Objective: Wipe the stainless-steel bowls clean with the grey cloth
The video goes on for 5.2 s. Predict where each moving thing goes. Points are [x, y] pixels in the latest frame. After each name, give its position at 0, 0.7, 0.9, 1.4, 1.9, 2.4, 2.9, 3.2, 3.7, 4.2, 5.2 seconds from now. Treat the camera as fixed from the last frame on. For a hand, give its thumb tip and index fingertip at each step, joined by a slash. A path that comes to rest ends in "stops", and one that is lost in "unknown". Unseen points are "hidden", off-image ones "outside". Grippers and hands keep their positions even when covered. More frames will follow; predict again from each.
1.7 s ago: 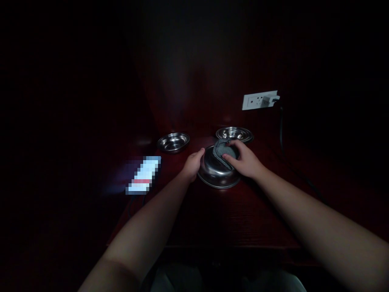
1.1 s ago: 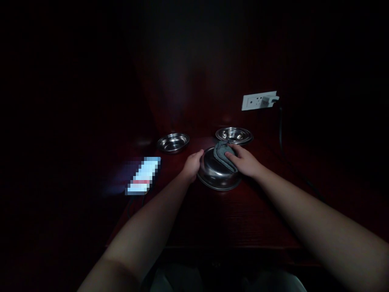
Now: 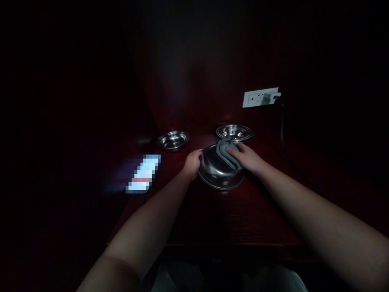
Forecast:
stainless-steel bowl: [221, 165] [220, 165] [221, 165] [221, 167] [221, 167] [219, 164] [224, 154] [223, 155] [224, 157] [224, 156] [222, 159]
grey cloth: [229, 153] [228, 153] [228, 153] [229, 154] [229, 154] [230, 152] [236, 145] [235, 146] [235, 148] [234, 149] [232, 152]
left hand: [203, 153]/[208, 150] [201, 153]/[207, 150] [202, 153]/[207, 150] [202, 152]/[208, 150] [202, 151]/[207, 150] [198, 144]/[206, 145] [207, 149]/[211, 147] [205, 147]/[209, 147] stops
right hand: [227, 148]/[227, 145] [228, 149]/[223, 146] [227, 149]/[223, 145] [226, 150]/[223, 149] [225, 150]/[223, 149] [227, 147]/[224, 145] [234, 139]/[233, 139] [234, 140]/[231, 140] [233, 141]/[231, 141] [238, 139]/[232, 142] [229, 145]/[229, 142]

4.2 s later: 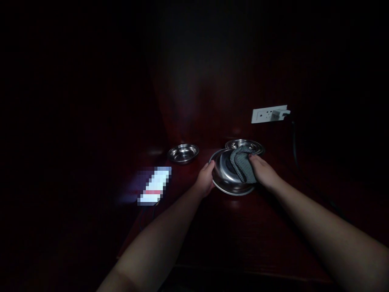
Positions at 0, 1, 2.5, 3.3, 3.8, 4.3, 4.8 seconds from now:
right hand: [248, 155]/[242, 157] [238, 160]/[238, 158] [236, 165]/[237, 158] stops

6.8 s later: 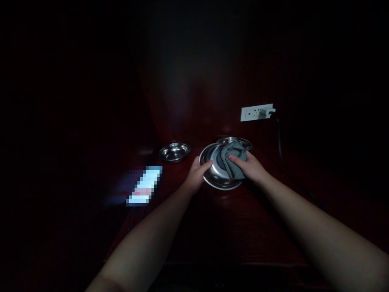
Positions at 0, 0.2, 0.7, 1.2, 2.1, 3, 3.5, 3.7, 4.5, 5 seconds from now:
stainless-steel bowl: [222, 165] [222, 166] [222, 168] [222, 170] [223, 171] [224, 175] [222, 173] stops

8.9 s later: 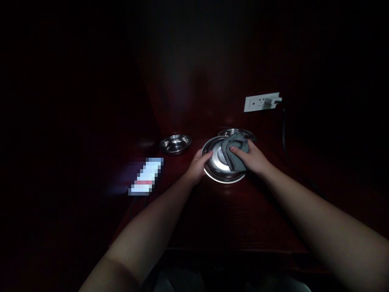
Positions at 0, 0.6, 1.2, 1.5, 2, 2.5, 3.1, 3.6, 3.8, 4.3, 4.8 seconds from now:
grey cloth: [236, 152] [235, 154] [235, 154] [237, 150] [241, 147] [243, 147] [242, 148] [241, 148] [240, 150] [238, 150] [237, 152]
left hand: [213, 153]/[212, 149] [213, 152]/[212, 150] [213, 152]/[213, 151] [213, 153]/[214, 150] [217, 157]/[214, 150] [219, 158]/[215, 149] [218, 158]/[214, 148] [216, 156]/[213, 147] stops
right hand: [231, 148]/[234, 142] [231, 149]/[234, 143] [230, 151]/[232, 144] [233, 146]/[235, 141] [236, 145]/[242, 139] [238, 144]/[245, 141] [238, 143]/[241, 139] [236, 144]/[239, 139] [235, 145]/[234, 142] [240, 142]/[235, 143] [238, 143]/[234, 144]

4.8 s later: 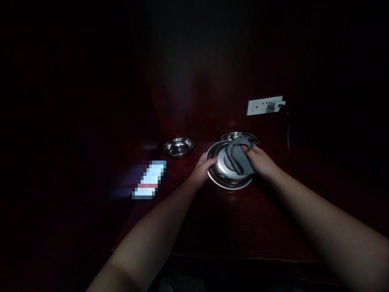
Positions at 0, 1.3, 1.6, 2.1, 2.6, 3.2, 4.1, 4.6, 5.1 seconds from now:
right hand: [242, 147]/[238, 147] [239, 147]/[240, 145] [236, 149]/[237, 147] [236, 150]/[236, 148] [237, 150]/[237, 148] [236, 151]/[236, 146] stops

